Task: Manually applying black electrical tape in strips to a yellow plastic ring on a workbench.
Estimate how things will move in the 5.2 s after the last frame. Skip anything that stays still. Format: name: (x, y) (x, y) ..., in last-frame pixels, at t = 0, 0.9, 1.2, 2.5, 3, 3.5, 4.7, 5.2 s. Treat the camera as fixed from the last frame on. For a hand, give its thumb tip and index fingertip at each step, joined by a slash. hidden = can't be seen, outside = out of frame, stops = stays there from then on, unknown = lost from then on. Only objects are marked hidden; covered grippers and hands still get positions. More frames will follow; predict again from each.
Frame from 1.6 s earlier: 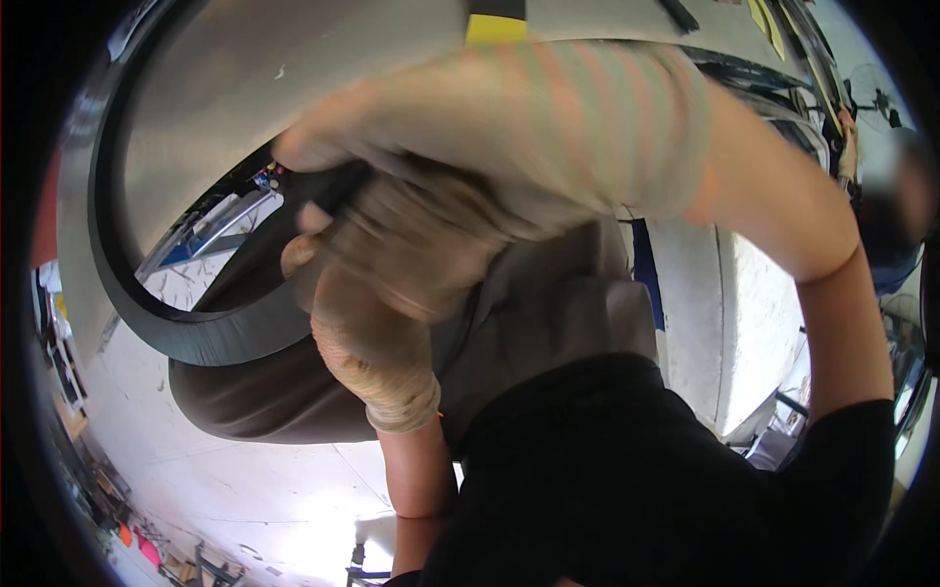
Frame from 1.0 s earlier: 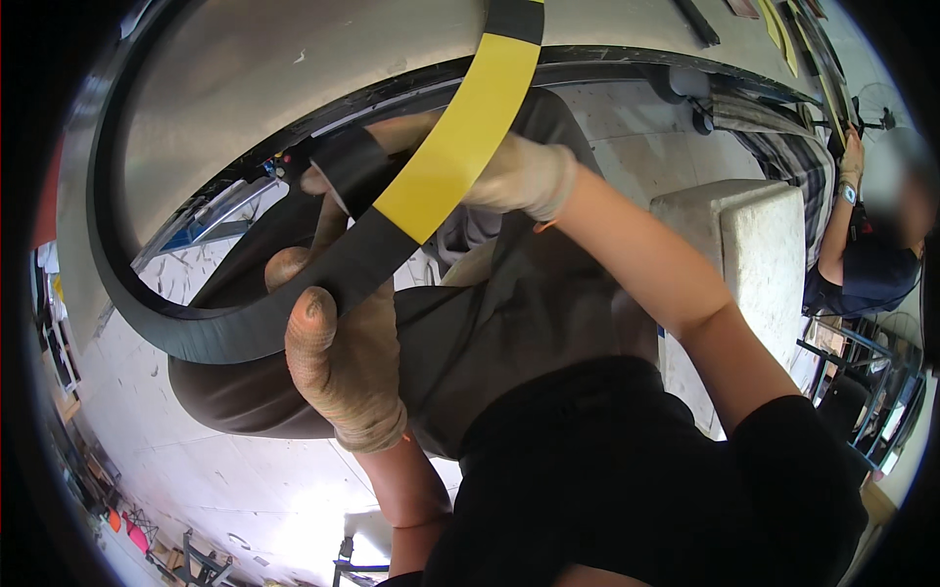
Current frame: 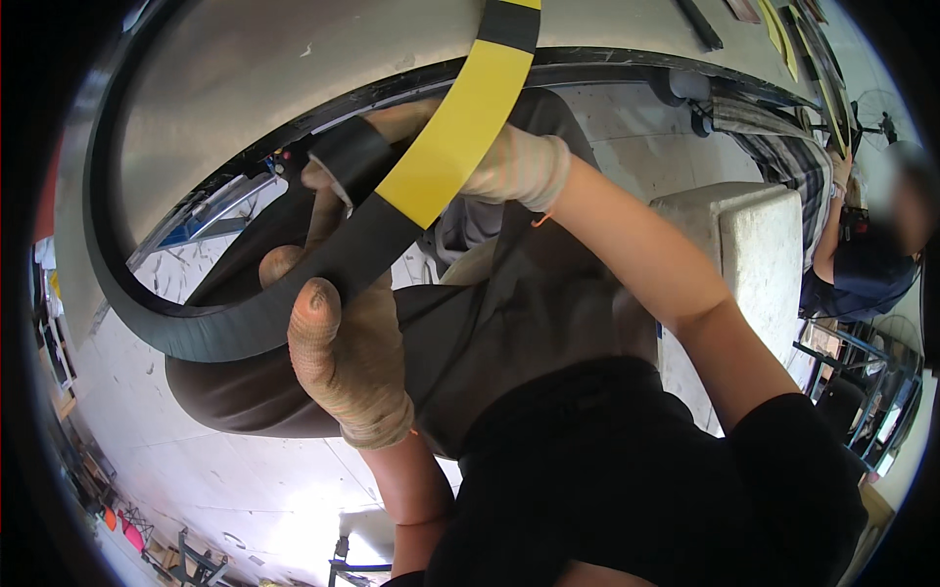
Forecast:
yellow plastic ring partly wrapped in black tape: (367, 242) (366, 246) (368, 253) (345, 262) (345, 247) (338, 266) (447, 293) (301, 314)
roll of black electrical tape: (352, 157) (359, 170) (340, 185) (289, 163) (330, 169) (285, 163) (430, 214) (381, 165)
left hand: (303, 304)/(293, 246) (285, 359)/(288, 254) (305, 292)/(316, 223) (308, 294)/(284, 244) (291, 305)/(273, 250) (288, 314)/(272, 267) (424, 317)/(407, 251) (347, 289)/(343, 221)
right hand: (416, 187)/(378, 152) (407, 203)/(370, 165) (535, 157)/(481, 178) (350, 188)/(310, 147) (388, 208)/(345, 156) (380, 187)/(338, 151) (574, 113)/(488, 151) (463, 174)/(377, 120)

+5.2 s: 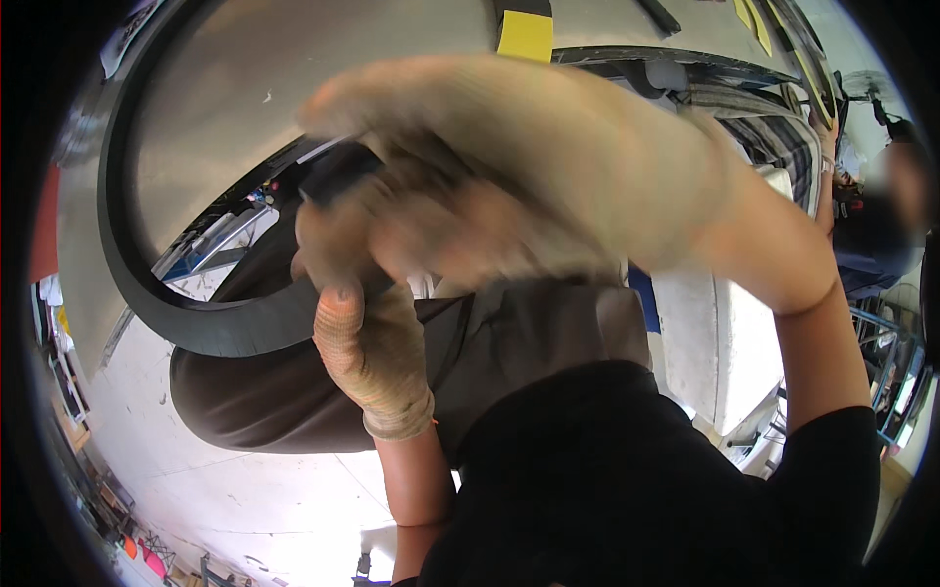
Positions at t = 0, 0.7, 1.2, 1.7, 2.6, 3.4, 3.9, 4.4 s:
yellow plastic ring partly wrapped in black tape: (286, 316) (399, 252) (417, 216) (414, 226) (411, 217) (401, 191) (394, 205) (354, 238)
roll of black electrical tape: (338, 172) (383, 168) (493, 259) (406, 131) (405, 130) (383, 132) (367, 134) (412, 257)
left hand: (325, 290)/(323, 229) (330, 291)/(349, 227) (369, 264)/(337, 200) (359, 273)/(358, 187) (331, 266)/(352, 191) (329, 225)/(338, 152) (320, 251)/(333, 189) (287, 283)/(286, 225)
right hand: (408, 171)/(335, 132) (648, 156)/(577, 177) (500, 289)/(500, 312) (675, 115)/(597, 129) (494, 160)/(452, 124) (437, 234)/(434, 232) (549, 63)/(488, 114) (412, 275)/(419, 276)

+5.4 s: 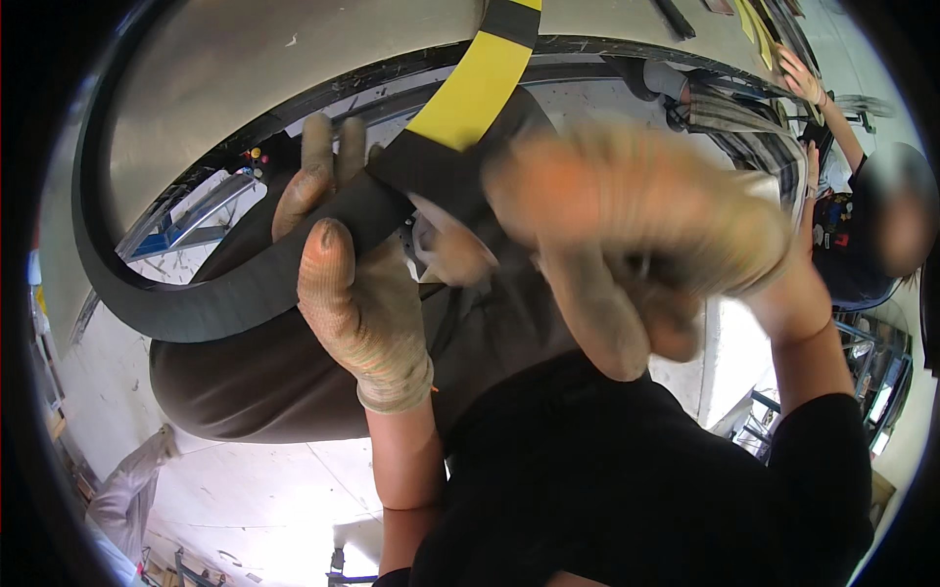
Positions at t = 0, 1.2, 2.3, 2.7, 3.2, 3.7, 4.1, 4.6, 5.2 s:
yellow plastic ring partly wrapped in black tape: (367, 208) (363, 196) (368, 197) (373, 206) (350, 185) (362, 200) (346, 189) (340, 206) (247, 282)
roll of black electrical tape: (477, 235) (425, 227) (377, 159) (356, 127) (467, 245) (345, 118) (333, 127) (323, 136) (328, 126)
left hand: (312, 246)/(314, 159) (296, 227)/(303, 165) (319, 237)/(305, 167) (312, 251)/(313, 182) (286, 247)/(272, 184) (295, 254)/(313, 180) (301, 223)/(313, 149) (276, 260)/(293, 195) (281, 235)/(296, 160)
right hand: (508, 211)/(472, 272) (445, 261)/(430, 255) (414, 230)/(398, 206) (580, 127)/(503, 128) (468, 259)/(469, 248) (501, 120)/(447, 124) (354, 95)/(326, 79) (398, 180)/(363, 158) (472, 224)/(458, 222)

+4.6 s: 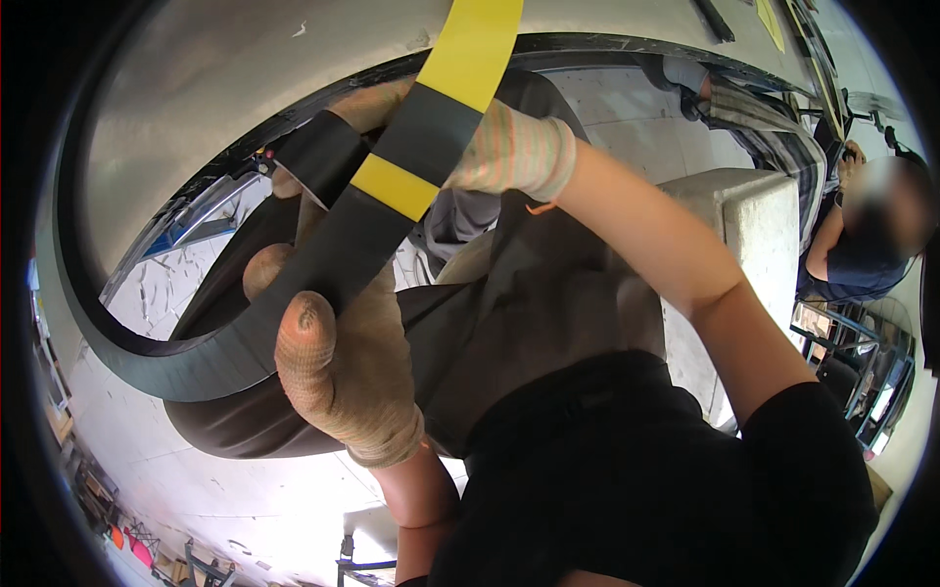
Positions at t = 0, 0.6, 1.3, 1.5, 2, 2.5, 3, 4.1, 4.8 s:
yellow plastic ring partly wrapped in black tape: (350, 249) (253, 345) (394, 198) (305, 310) (337, 235) (239, 353) (341, 245) (401, 254) (430, 244)
roll of black electrical tape: (320, 157) (326, 149) (337, 136) (358, 122) (298, 170) (277, 183) (307, 154) (393, 169) (413, 152)
left hand: (283, 320)/(293, 237) (285, 291)/(291, 194) (340, 260)/(352, 175) (341, 259)/(345, 169) (269, 317)/(272, 231) (265, 315)/(266, 235) (278, 340)/(279, 260) (381, 290)/(358, 207) (370, 304)/(360, 209)
right hand: (410, 206)/(368, 180) (527, 308)/(495, 278) (613, 147)/(531, 153) (452, 98)/(406, 82) (350, 207)/(323, 163) (303, 167)/(265, 179) (380, 204)/(343, 149) (616, 112)/(503, 202) (494, 199)/(450, 151)

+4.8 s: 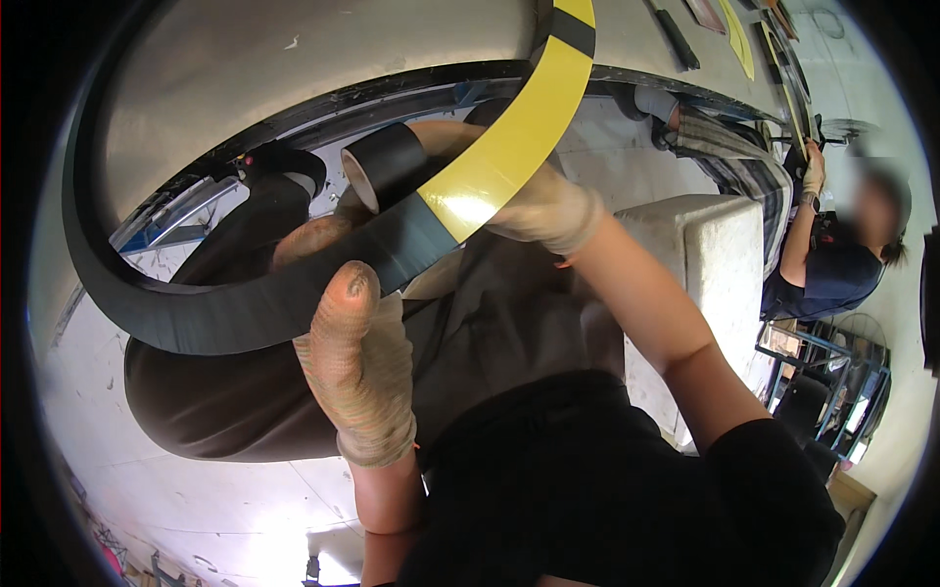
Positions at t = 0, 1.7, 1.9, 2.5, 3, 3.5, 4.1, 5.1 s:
yellow plastic ring partly wrapped in black tape: (394, 247) (498, 201) (466, 205) (444, 233) (457, 208) (432, 215) (421, 190) (414, 195)
roll of black electrical tape: (385, 166) (492, 246) (407, 144) (399, 132) (393, 124) (410, 125) (374, 129) (362, 132)
left hand: (335, 294)/(333, 213) (406, 255)/(354, 174) (392, 269)/(343, 189) (352, 270)/(344, 184) (358, 294)/(334, 191) (414, 234)/(403, 154) (361, 267)/(327, 190) (311, 292)/(294, 211)
right hand: (456, 212)/(419, 167) (515, 267)/(500, 284) (449, 213)/(426, 165) (547, 172)/(450, 114) (432, 185)/(415, 137) (562, 101)/(456, 116) (417, 168)/(391, 112) (411, 173)/(382, 123)

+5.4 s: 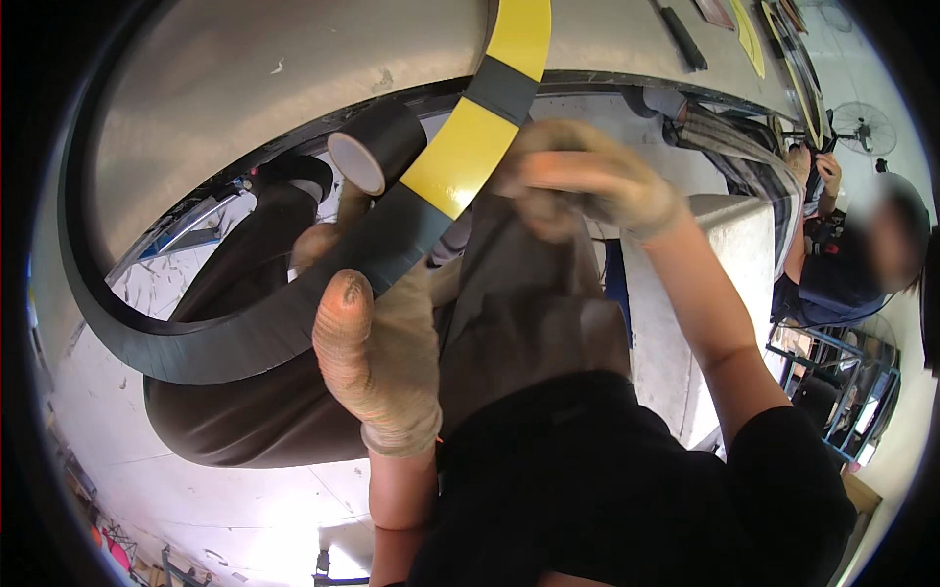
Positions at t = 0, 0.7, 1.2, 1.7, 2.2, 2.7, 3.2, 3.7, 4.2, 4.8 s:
roll of black electrical tape: (376, 147) (390, 172) (460, 234) (503, 296) (538, 279) (529, 296) (524, 304) (513, 323) (484, 333) (469, 319)
black-handled knife: (681, 37) (681, 37) (681, 37) (681, 37) (699, 35) (493, 228) (456, 251) hidden hidden (552, 282)
left hand: (327, 295)/(336, 206) (354, 295)/(307, 218) (398, 299)/(342, 205) (457, 266)/(483, 242) (477, 248)/(491, 212) (481, 256)/(493, 279) (471, 265)/(485, 272) (461, 270)/(478, 306) (456, 265)/(473, 298) (453, 318)/(441, 309)
right hand: (535, 157)/(486, 173) (434, 212)/(426, 202) (472, 238)/(465, 220) (627, 166)/(612, 155) (693, 35)/(695, 28) (557, 246)/(525, 187) (565, 248)/(523, 195) (646, 270)/(596, 217) (573, 212)/(572, 188) (547, 315)/(547, 303)

